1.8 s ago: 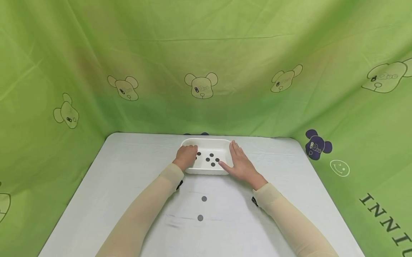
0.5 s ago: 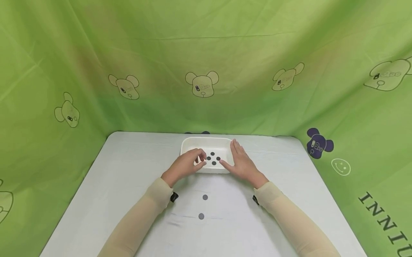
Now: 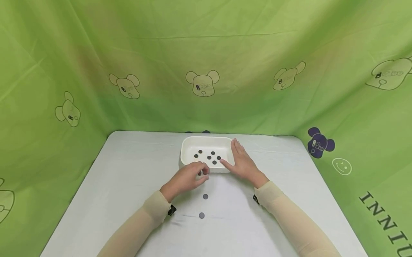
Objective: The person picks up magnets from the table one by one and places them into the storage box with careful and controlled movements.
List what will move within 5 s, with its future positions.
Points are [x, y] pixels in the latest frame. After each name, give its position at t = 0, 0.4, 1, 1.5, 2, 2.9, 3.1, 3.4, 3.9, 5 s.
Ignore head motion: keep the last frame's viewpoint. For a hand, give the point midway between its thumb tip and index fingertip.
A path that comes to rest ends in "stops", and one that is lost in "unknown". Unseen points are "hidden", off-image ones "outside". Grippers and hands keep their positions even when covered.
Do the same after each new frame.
small round black magnet: [205, 196] [205, 196] [205, 196] [205, 196] [205, 196] [205, 196] [205, 196] [206, 196] [206, 197] [205, 182]
left hand: [219, 176] [219, 185] [218, 191] [218, 193] [218, 194] [216, 195] [216, 195] [216, 196] [216, 196] [215, 182]

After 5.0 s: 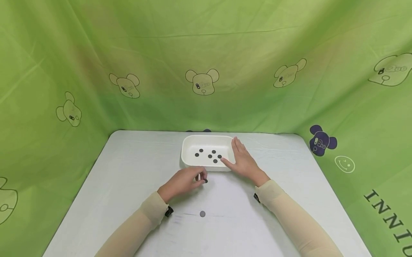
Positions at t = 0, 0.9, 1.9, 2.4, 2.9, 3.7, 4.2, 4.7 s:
small round black magnet: [206, 181] [204, 159] [204, 155] [204, 157] stops
left hand: [216, 181] [215, 160] [215, 155] [214, 156] [214, 157] [213, 158] [214, 157] [217, 158]

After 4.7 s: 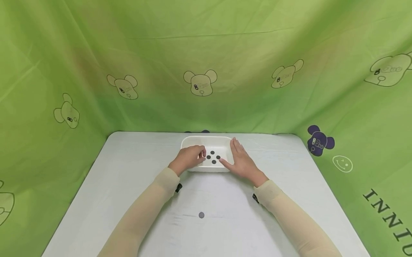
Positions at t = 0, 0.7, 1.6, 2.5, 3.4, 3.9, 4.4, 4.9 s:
small round black magnet: [202, 215] [202, 215] [202, 215] [202, 215] [201, 215] [202, 215] [200, 192] [205, 170]
left hand: [216, 158] [215, 173] [215, 206] [213, 213] [211, 215] [212, 215] [210, 193] [214, 171]

